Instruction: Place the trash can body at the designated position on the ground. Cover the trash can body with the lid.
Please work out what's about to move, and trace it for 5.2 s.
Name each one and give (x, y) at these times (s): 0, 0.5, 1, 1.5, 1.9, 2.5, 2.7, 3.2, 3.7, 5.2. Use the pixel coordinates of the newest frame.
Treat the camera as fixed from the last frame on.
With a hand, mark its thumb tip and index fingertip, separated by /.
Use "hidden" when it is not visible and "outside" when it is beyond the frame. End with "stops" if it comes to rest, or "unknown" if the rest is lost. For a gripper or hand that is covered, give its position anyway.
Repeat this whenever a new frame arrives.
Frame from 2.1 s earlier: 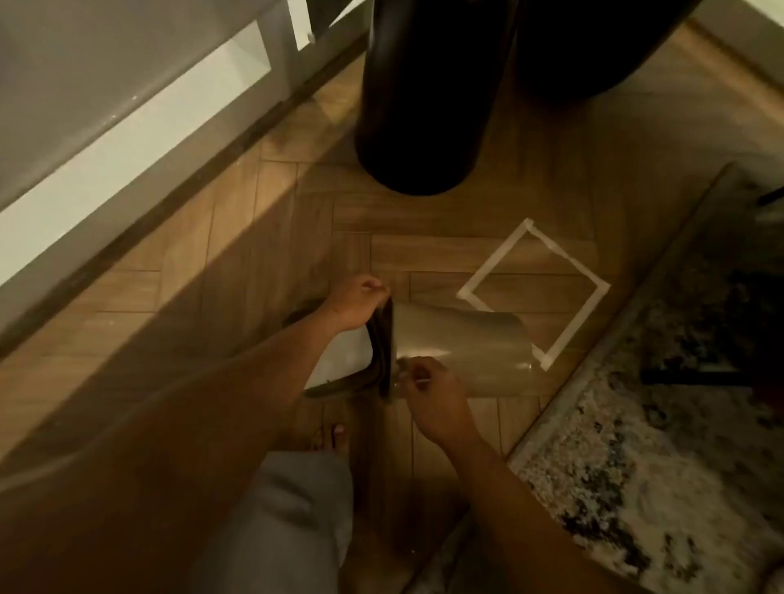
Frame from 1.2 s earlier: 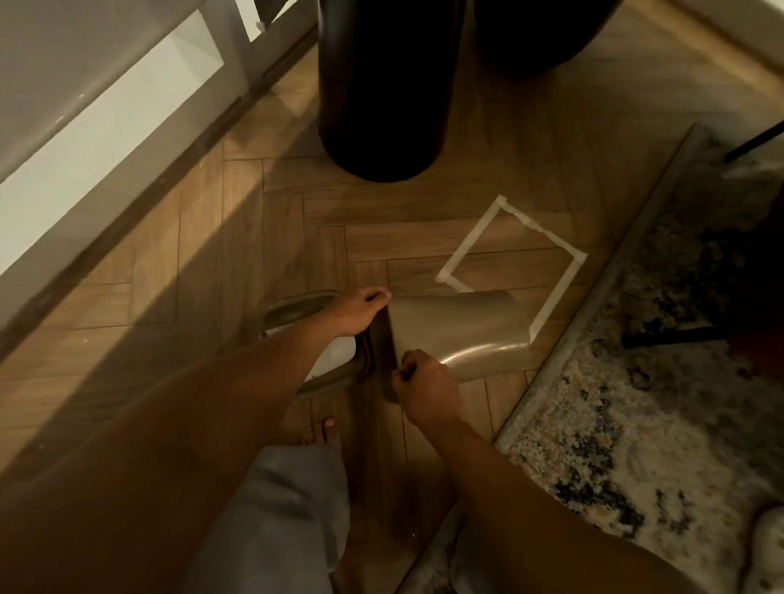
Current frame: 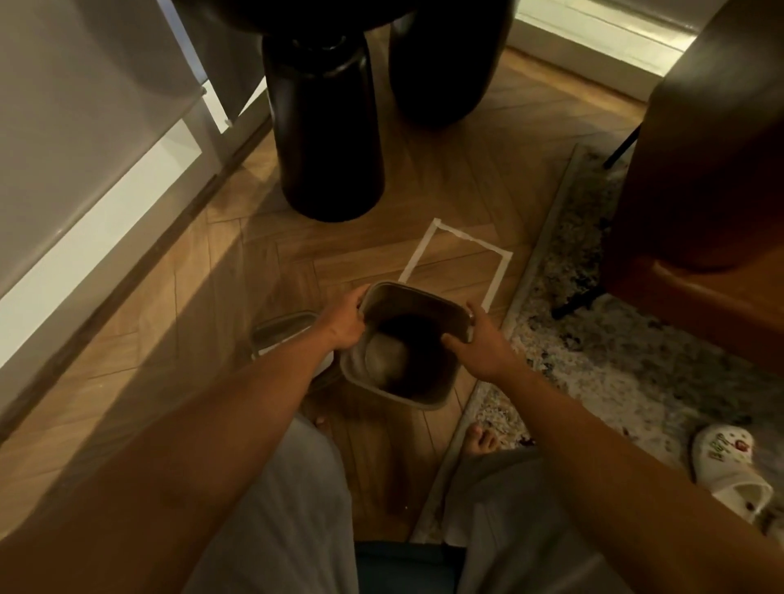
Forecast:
beige trash can body: (405, 344) (426, 321) (430, 319) (433, 317) (440, 317) (439, 327) (436, 338) stops
beige and white swing lid: (294, 347) (294, 347) (294, 347) (294, 347) (294, 347) (294, 347) (294, 347) (294, 347) (289, 350) (307, 335)
left hand: (371, 317)/(378, 286) (399, 309)/(388, 284) (406, 319)/(400, 287) (402, 357)/(396, 278) (406, 355)/(403, 278) (409, 349)/(394, 284) (374, 321)/(353, 286) (267, 317)/(265, 323) (255, 349)/(255, 355) (274, 298)/(271, 291)
right hand: (444, 337)/(463, 302) (447, 340)/(467, 301) (449, 336)/(471, 302) (429, 370)/(470, 306) (434, 369)/(480, 311) (442, 361)/(477, 317) (427, 325)/(449, 296) (328, 330)/(333, 310) (289, 369)/(297, 356) (313, 315)/(308, 323)

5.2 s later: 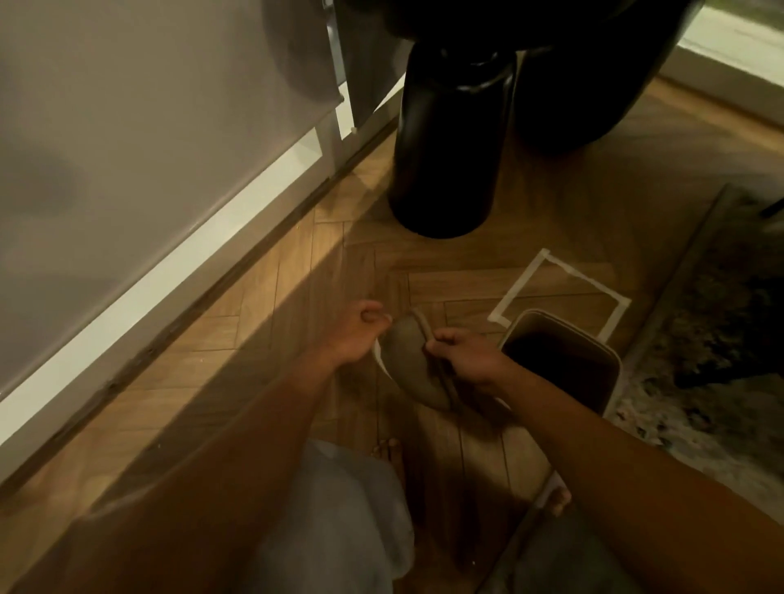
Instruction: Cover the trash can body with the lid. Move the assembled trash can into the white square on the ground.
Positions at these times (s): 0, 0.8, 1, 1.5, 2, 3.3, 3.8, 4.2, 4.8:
beige and white swing lid: (416, 360) (524, 361) (548, 349) (572, 330) (563, 340) (560, 372) (560, 370) (563, 372) (566, 371)
left hand: (390, 315)/(384, 306) (495, 328)/(451, 301) (518, 313)/(473, 298) (535, 299)/(514, 293) (524, 322)/(508, 310) (524, 359)/(522, 325) (525, 359)/(523, 326) (532, 363)/(524, 316) (554, 364)/(554, 304)
right hand: (428, 341)/(421, 348) (598, 339)/(579, 336) (636, 331)/(607, 320) (673, 312)/(651, 313) (610, 352)/(626, 333) (588, 413)/(600, 388) (590, 413)/(598, 384) (591, 413)/(621, 363) (578, 407)/(630, 343)

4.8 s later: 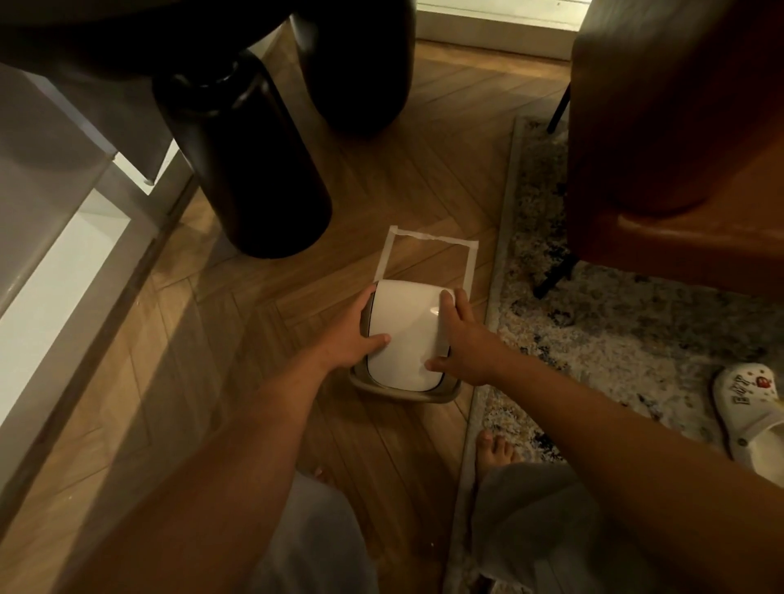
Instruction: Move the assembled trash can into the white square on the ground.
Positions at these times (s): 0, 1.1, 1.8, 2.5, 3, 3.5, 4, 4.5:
beige trash can body: (405, 391) (406, 390) (422, 323) (431, 260) (436, 237) stops
beige and white swing lid: (409, 337) (412, 335) (423, 283) (436, 214) (439, 192) stops
left hand: (391, 337)/(374, 281) (389, 378)/(363, 314) (400, 328)/(371, 280) (408, 252)/(389, 223) (412, 230)/(399, 199) stops
right hand: (426, 365)/(446, 288) (434, 406)/(466, 326) (448, 342)/(469, 277) (453, 267)/(477, 221) (459, 243)/(477, 192) (460, 241)/(481, 193) (462, 236)/(480, 201) (465, 235)/(477, 210)

